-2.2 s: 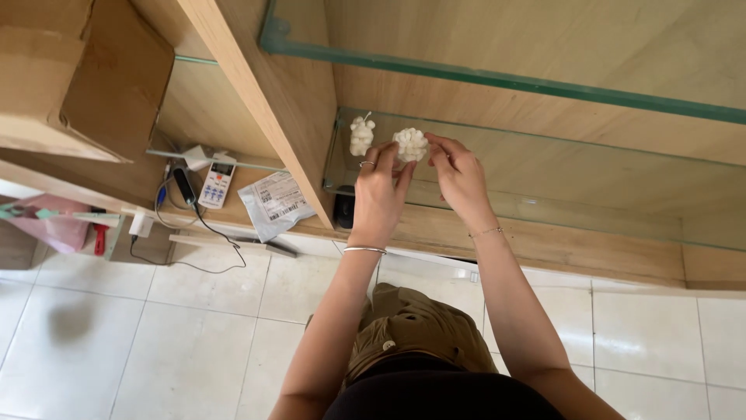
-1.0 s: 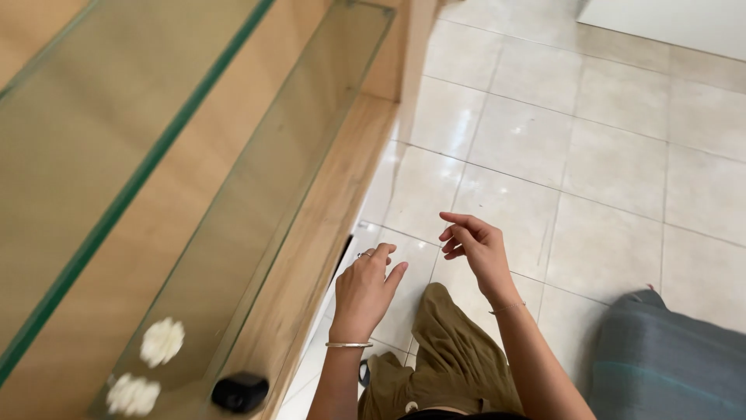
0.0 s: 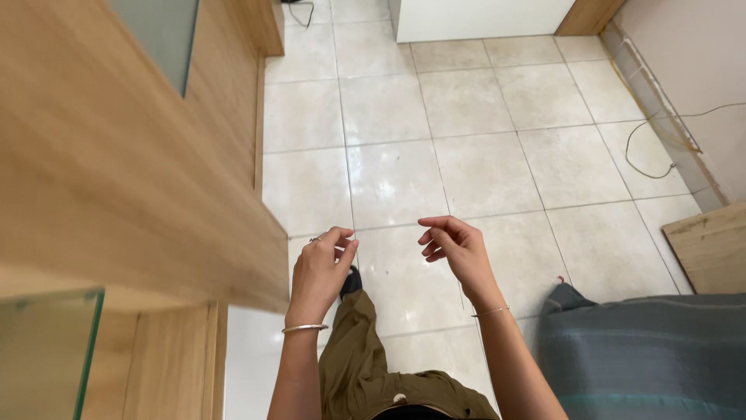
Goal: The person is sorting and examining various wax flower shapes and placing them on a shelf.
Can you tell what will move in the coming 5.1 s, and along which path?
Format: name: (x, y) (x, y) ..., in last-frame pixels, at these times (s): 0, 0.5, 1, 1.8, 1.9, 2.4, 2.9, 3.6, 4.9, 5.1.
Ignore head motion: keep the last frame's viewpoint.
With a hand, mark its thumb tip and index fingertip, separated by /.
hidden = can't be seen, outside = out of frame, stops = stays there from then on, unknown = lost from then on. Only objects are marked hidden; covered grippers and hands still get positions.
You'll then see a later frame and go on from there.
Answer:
left hand: (355, 241)/(349, 235) (322, 66)/(320, 67) outside outside outside outside outside outside outside outside
right hand: (435, 227)/(420, 222) (380, 66)/(370, 66) outside outside outside outside outside outside outside outside

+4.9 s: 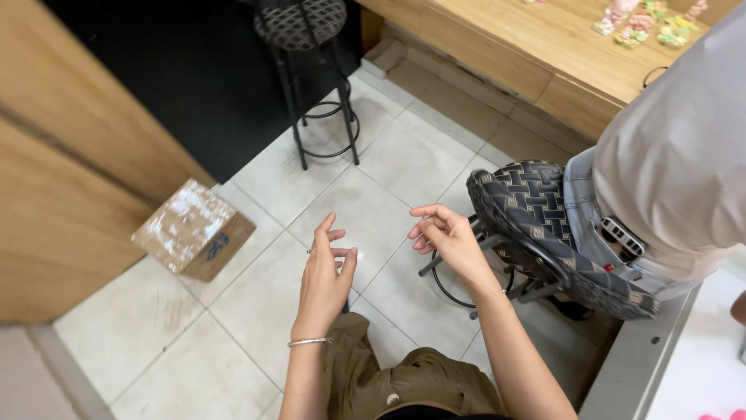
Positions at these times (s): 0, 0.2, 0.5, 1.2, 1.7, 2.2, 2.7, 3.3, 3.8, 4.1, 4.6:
left hand: (354, 250)/(334, 215) (340, 181)/(321, 143) (331, 115)/(324, 83) (402, 17)/(404, 5) outside outside outside outside outside outside outside
right hand: (423, 222)/(411, 214) (411, 168)/(402, 161) (402, 113)/(396, 106) outside outside outside outside outside outside outside outside

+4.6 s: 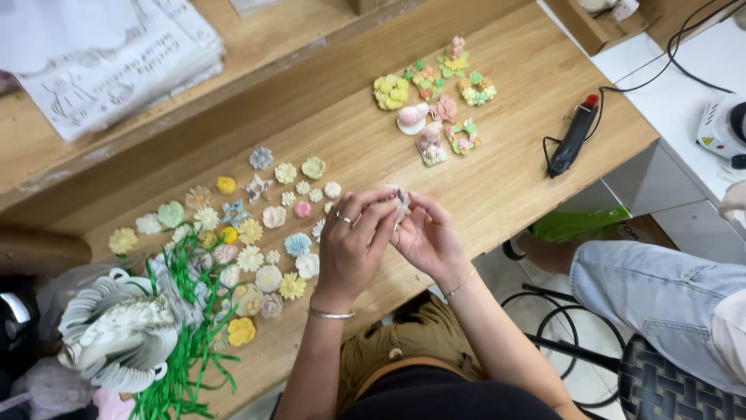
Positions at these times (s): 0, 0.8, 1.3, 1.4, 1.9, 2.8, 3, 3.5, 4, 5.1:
purple-and-white wax flower candle: (399, 205) (386, 225) (393, 222) (394, 216) (382, 208) (383, 183) (377, 178) (360, 185) (361, 190) (384, 195)
left hand: (396, 214)/(394, 202) (386, 227)/(378, 223) (394, 221)/(386, 221) (397, 217)/(388, 214) (399, 229)/(373, 182) (372, 202)/(358, 183) (357, 195)/(352, 179) (329, 197)/(356, 172) (335, 200)/(350, 166) (392, 215)/(362, 178)
right hand: (417, 194)/(395, 189) (403, 205)/(375, 210) (409, 204)/(379, 201) (411, 200)/(378, 192) (419, 178)/(370, 188) (426, 180)/(391, 165) (424, 182)/(391, 162) (390, 235)/(379, 194) (388, 243)/(402, 194) (429, 219)/(419, 163)

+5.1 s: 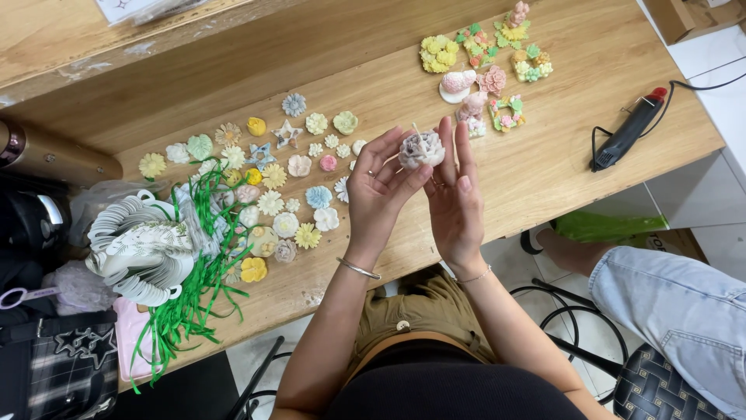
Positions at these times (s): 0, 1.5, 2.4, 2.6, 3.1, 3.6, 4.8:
purple-and-white wax flower candle: (421, 150) (408, 158) (427, 137) (435, 141) (447, 142) (430, 137) (346, 410)
left hand: (425, 172)/(400, 131) (426, 175)/(393, 131) (448, 148)/(415, 126) (448, 151)/(425, 132) (475, 151)/(429, 130) (442, 149)/(427, 127) outside
right hand: (466, 179)/(464, 122) (462, 149)/(415, 135) (462, 128)/(424, 121) (463, 126)/(429, 116) (478, 123)/(445, 114) (486, 131)/(448, 122) (343, 341)/(312, 371)

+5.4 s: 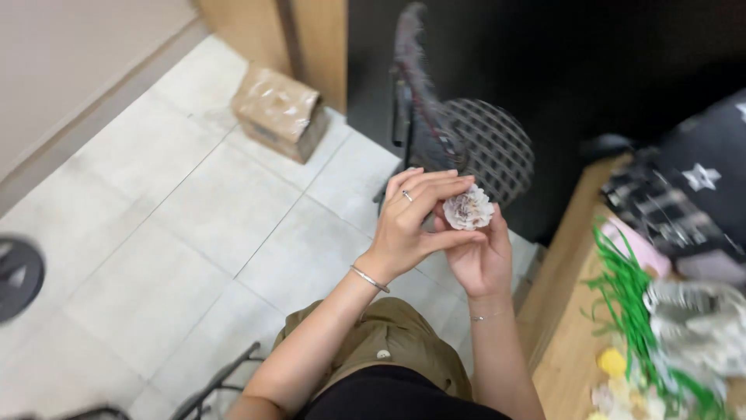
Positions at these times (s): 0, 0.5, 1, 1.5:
purple-and-white wax flower candle: (467, 208) (290, 203) (97, 131) outside
left hand: (475, 240)/(462, 186) (296, 220)/(249, 207) (67, 148)/(37, 137) outside
right hand: (496, 208)/(462, 187) (319, 182)/(288, 180) (137, 110)/(118, 108) outside

